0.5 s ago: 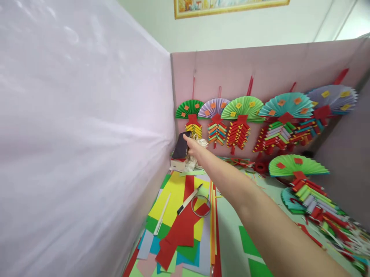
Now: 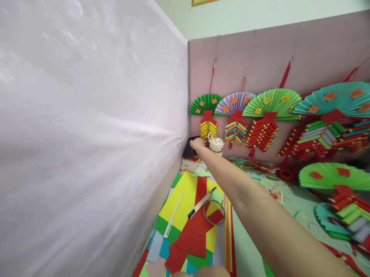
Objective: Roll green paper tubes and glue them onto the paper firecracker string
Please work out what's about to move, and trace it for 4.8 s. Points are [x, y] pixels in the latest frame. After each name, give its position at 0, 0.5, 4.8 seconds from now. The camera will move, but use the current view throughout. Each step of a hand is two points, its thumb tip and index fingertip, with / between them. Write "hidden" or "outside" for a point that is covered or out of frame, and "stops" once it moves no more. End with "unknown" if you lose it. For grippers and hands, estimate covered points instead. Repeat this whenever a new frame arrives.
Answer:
right hand: [192, 137]/[195, 137] [199, 154]/[200, 151] unknown

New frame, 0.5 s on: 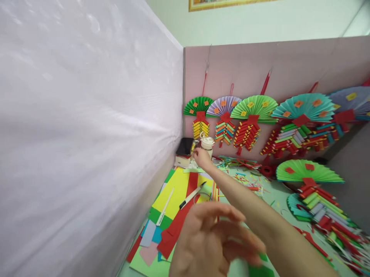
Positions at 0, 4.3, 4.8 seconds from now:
left hand: [220, 227]/[224, 213] [202, 161]/[201, 157] [214, 193]/[211, 190]

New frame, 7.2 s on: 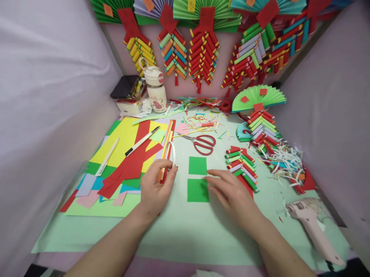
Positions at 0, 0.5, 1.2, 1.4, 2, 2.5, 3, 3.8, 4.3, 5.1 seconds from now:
thin roll of double-sided tape: [169, 158] [173, 160] [171, 160] [171, 159] [172, 159] [173, 160] [180, 164] [187, 170] [184, 168] [174, 194]
smaller green paper square: [198, 165] [195, 165] [196, 167] [196, 163] [198, 164] [192, 159] stops
left hand: [174, 169]/[174, 168] [175, 171]/[175, 172] [174, 170]/[172, 169] [174, 171]/[173, 169] [175, 171]/[173, 170] [176, 172]/[175, 170] [185, 176]/[184, 177] [194, 186]/[193, 187] [192, 181]/[191, 180] [195, 175]/[185, 187]
right hand: [211, 187]/[204, 181] [204, 168]/[198, 163] [204, 171]/[196, 163] [205, 171]/[195, 162] [199, 203]/[197, 201] [204, 172]/[196, 164] [202, 190]/[195, 173] [203, 176]/[200, 176] [208, 175]/[208, 181] [207, 175]/[207, 181]

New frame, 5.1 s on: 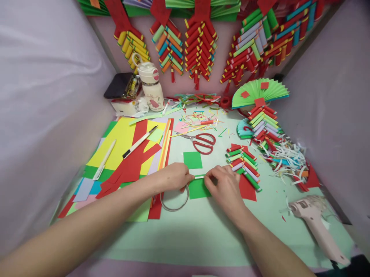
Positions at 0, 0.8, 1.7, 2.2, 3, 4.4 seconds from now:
left hand: [195, 177]/[185, 189] [192, 175]/[184, 186] [191, 177]/[185, 188] [193, 177]/[186, 191] [190, 178]/[181, 187] [178, 179]/[181, 178]
right hand: [208, 176]/[207, 182] [207, 175]/[207, 180] [215, 174]/[212, 175] [203, 185]/[200, 184] [204, 187]/[197, 180] [198, 135]/[205, 137]

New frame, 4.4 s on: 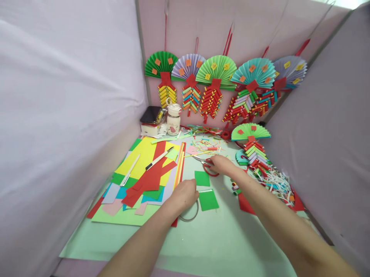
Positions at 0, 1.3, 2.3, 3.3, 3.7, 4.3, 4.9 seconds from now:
thin roll of double-sided tape: [188, 209] [190, 206] [186, 208] [190, 236] [191, 243] [194, 238] [202, 222]
red-handled scissors: [206, 164] [223, 209] [222, 209] [209, 160] stops
left hand: [194, 191]/[195, 191] [198, 190]/[197, 193] [196, 192]/[195, 195] [211, 231]/[209, 229] [213, 233]/[210, 233] [212, 225]/[209, 225] [214, 205]/[209, 206]
right hand: [211, 157]/[215, 159] [226, 212]/[225, 204] [227, 212]/[224, 208] [216, 166]/[213, 162] [208, 209]/[202, 196] [213, 205]/[208, 195] [216, 204]/[216, 209]

